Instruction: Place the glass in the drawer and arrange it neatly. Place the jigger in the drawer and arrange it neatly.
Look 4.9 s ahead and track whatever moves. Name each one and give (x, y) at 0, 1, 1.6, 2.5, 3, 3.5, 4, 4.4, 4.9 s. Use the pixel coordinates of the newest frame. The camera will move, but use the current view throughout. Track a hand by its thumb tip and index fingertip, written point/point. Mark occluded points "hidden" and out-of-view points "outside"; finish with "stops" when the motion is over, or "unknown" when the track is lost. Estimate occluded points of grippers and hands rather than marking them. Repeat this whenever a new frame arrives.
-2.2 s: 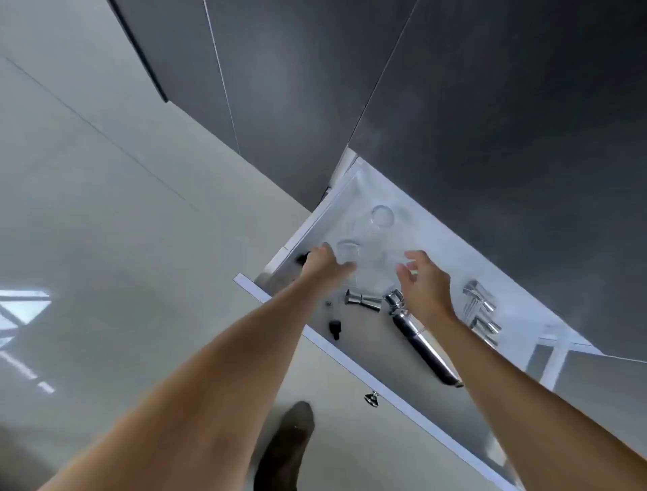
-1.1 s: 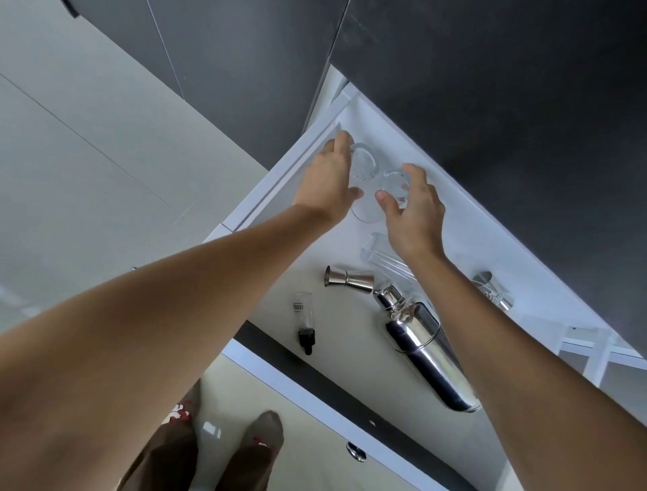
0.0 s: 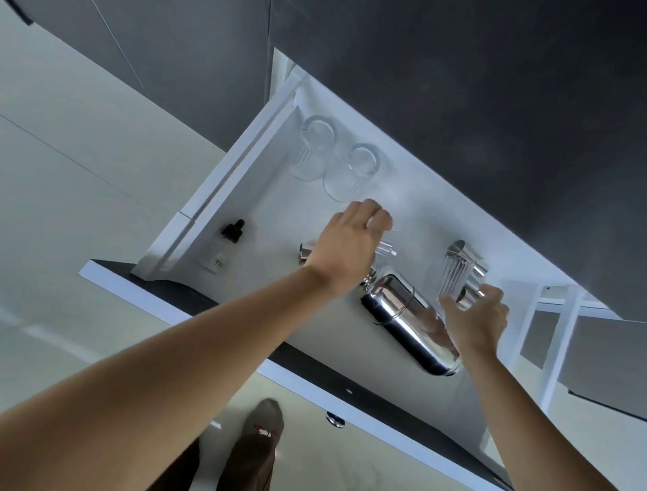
clear ribbed glass with label: (382, 246) (321, 224) (302, 182) (299, 177) (295, 171) stops
clear ribbed glass: (451, 278) (417, 255) (340, 219) (338, 202) stops
steel jigger: (306, 253) (306, 253) (306, 253) (306, 253) (345, 248) (330, 254) (304, 231) (280, 221) (276, 211)
steel jigger: (472, 294) (472, 294) (472, 294) (472, 294) (492, 287) (484, 286) (455, 298) (331, 256) (306, 232)
left hand: (361, 247)/(382, 222) (320, 247)/(307, 200) (292, 208)/(286, 163) (267, 189)/(283, 145) (319, 249)/(338, 235) (316, 256)/(322, 241) (296, 254)/(300, 229) (278, 240)/(278, 222) (269, 229)/(272, 200)
right hand: (444, 296)/(479, 290) (406, 265)/(434, 243) (338, 228)/(354, 199) (341, 234)/(365, 202) (519, 288)/(506, 276) (488, 297)/(485, 287) (442, 303)/(449, 283) (311, 271)/(323, 264) (287, 246)/(306, 240)

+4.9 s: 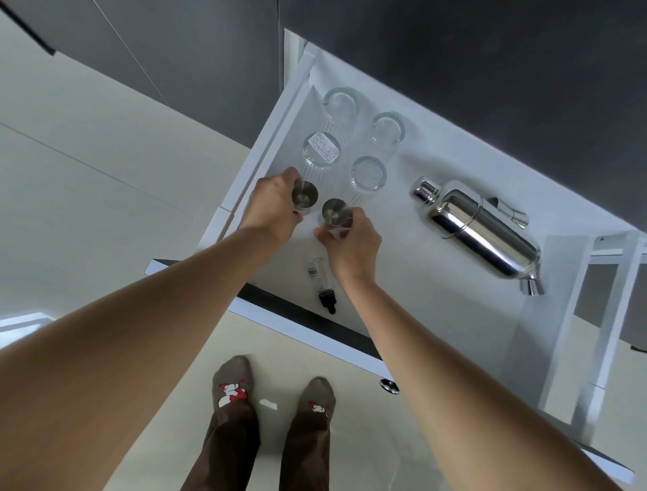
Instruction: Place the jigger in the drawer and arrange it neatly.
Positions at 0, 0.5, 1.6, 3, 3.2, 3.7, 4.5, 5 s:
steel jigger: (508, 213) (508, 213) (508, 213) (519, 238) (528, 233) (430, 238) (298, 230) (290, 229)
steel jigger: (531, 282) (531, 282) (531, 282) (536, 288) (566, 285) (482, 256) (325, 246) (319, 245)
clear dropper bottle with black cap: (322, 285) (320, 276) (282, 290) hidden hidden (283, 291) stops
left hand: (300, 214)/(299, 186) (273, 246)/(270, 233) (263, 260)/(268, 266) (490, 237)/(510, 245) (526, 238)/(518, 234) (427, 263)/(426, 247) (306, 241)/(303, 219) (297, 234)/(290, 220)
right hand: (319, 229)/(336, 221) (315, 293)/(326, 278) (297, 281)/(294, 281) (534, 299)/(549, 292) (561, 293)/(562, 288) (475, 277)/(490, 254) (317, 254)/(326, 234) (317, 255)/(322, 240)

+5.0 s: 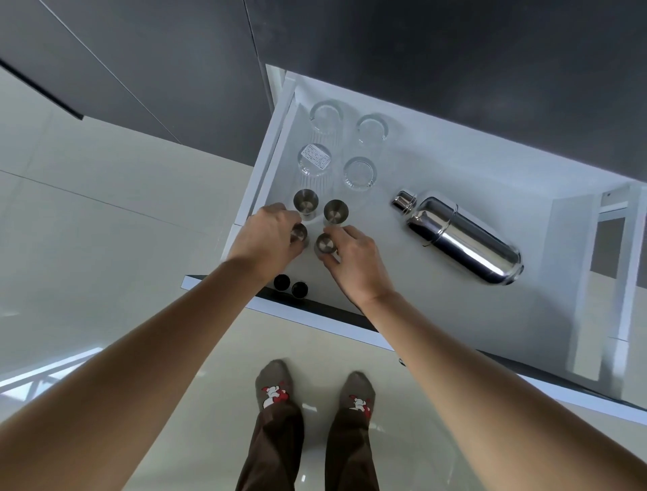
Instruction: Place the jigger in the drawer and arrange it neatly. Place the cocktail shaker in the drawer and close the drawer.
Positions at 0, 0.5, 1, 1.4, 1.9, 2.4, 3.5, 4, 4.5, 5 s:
steel cocktail shaker: (461, 239) (461, 239) (487, 216) (583, 274) outside outside outside outside hidden hidden
white drawer with dark front: (420, 253) (420, 253) (420, 253) (420, 253) (420, 253) (420, 253) (431, 203) (443, 166) (448, 151) (449, 150)
left hand: (304, 237)/(296, 226) (326, 224)/(325, 199) (458, 225)/(459, 179) (509, 261)/(528, 221) (551, 300)/(573, 258) (525, 321)/(519, 268) (404, 217)/(361, 164) (410, 156)/(325, 133) (405, 133)/(338, 97) (390, 133)/(342, 90)
right hand: (325, 252)/(327, 239) (368, 227)/(376, 216) (477, 228)/(485, 191) (513, 276)/(541, 245) (561, 322)/(583, 283) (538, 344)/(562, 322) (501, 247)/(567, 240) (516, 195)/(584, 208) (515, 188)/(580, 177) (524, 198)/(581, 170)

